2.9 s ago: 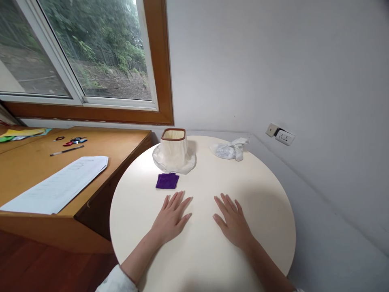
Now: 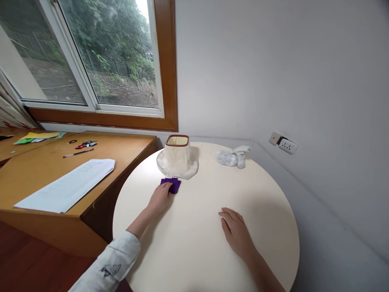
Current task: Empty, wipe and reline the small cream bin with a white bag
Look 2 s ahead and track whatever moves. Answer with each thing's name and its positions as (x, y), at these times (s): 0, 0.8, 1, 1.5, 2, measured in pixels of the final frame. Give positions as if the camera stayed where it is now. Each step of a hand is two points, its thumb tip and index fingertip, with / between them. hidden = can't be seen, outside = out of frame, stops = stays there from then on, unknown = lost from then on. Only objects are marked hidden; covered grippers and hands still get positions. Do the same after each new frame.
purple cloth: (173, 185) (201, 205) (197, 206) (173, 187) (161, 179)
left hand: (169, 193)/(174, 185) (204, 198)/(202, 202) (205, 200)/(199, 203) (177, 184)/(173, 185) (166, 175)/(167, 174)
right hand: (225, 220)/(219, 215) (220, 216)/(218, 205) (209, 215)/(211, 199) (204, 183)/(200, 183) (180, 149)/(180, 146)

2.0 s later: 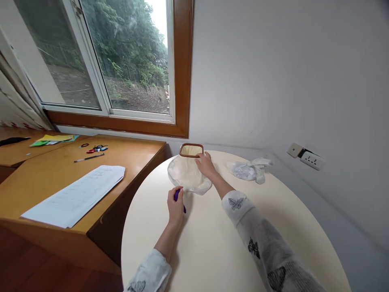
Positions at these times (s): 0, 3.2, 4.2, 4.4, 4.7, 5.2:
purple cloth: (178, 196) hidden (206, 214) (206, 212) (206, 211) (201, 211)
brown bin rim ring: (191, 150) (228, 188) (281, 196) (278, 207) (278, 211) (279, 213)
small cream bin: (191, 166) hidden (226, 213) stops
white plastic liner bag: (189, 174) hidden (226, 231) (227, 231) stops
right hand: (196, 159)/(196, 156) (233, 205)/(231, 205) (278, 207)/(275, 206) (273, 217)/(271, 215) (273, 220)/(269, 217) (273, 224)/(269, 218)

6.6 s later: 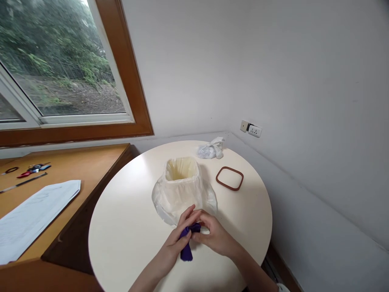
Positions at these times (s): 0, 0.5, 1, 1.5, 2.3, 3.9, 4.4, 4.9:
purple cloth: (187, 241) (215, 213) (236, 209) (239, 214) stops
white plastic liner bag: (184, 195) (184, 195) (184, 195) (184, 198) (181, 172) hidden (119, 172) (158, 183)
left hand: (190, 230)/(199, 213) (175, 214)/(183, 208) (154, 201)/(154, 199) (162, 193)/(157, 195) (138, 165)/(136, 167) unknown
right hand: (191, 236)/(187, 223) (219, 205)/(220, 208) (237, 192)/(235, 190) (208, 189)/(209, 190) (226, 157)/(225, 159) (176, 172)/(180, 144) (196, 170)/(192, 169) (223, 163)/(220, 159)

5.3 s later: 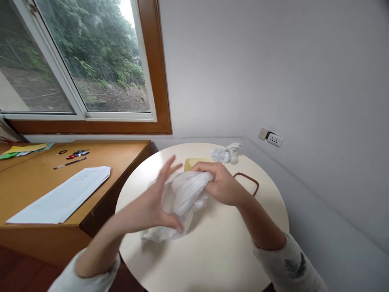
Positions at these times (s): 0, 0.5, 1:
white plastic liner bag: (182, 197) (164, 189) (157, 173)
right hand: (209, 184)/(190, 183) (218, 149)/(214, 140) (229, 180)/(228, 177)

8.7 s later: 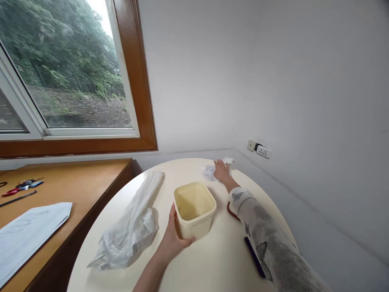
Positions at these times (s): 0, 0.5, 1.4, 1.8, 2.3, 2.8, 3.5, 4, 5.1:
small cream bin: (195, 209) (195, 210) (194, 212) (194, 218) stops
knotted white plastic bag: (215, 171) (217, 177) (200, 171) (202, 196) (197, 209) (196, 212) (192, 209) (187, 209) (194, 202)
right hand: (213, 170)/(214, 163) (216, 172)/(218, 168) (205, 159)/(202, 159) (205, 180)/(198, 172) (197, 202)/(188, 200) (186, 208)/(178, 205) (193, 195)/(190, 195) (188, 203)/(185, 197) (201, 190)/(196, 190)

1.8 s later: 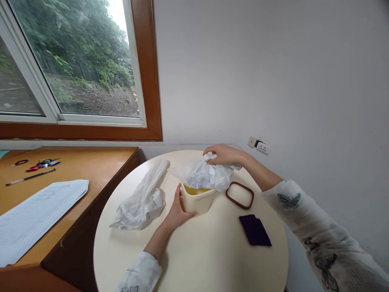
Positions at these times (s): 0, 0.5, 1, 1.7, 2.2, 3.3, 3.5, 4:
knotted white plastic bag: (207, 174) (203, 184) (202, 186) (199, 183) (195, 182) (200, 179) stops
right hand: (209, 163)/(204, 156) (202, 180)/(194, 179) (192, 185)/(185, 183) (199, 175)/(196, 175) (195, 179)/(192, 176) (205, 171)/(201, 171) (209, 166)/(205, 165) (207, 170)/(203, 170)

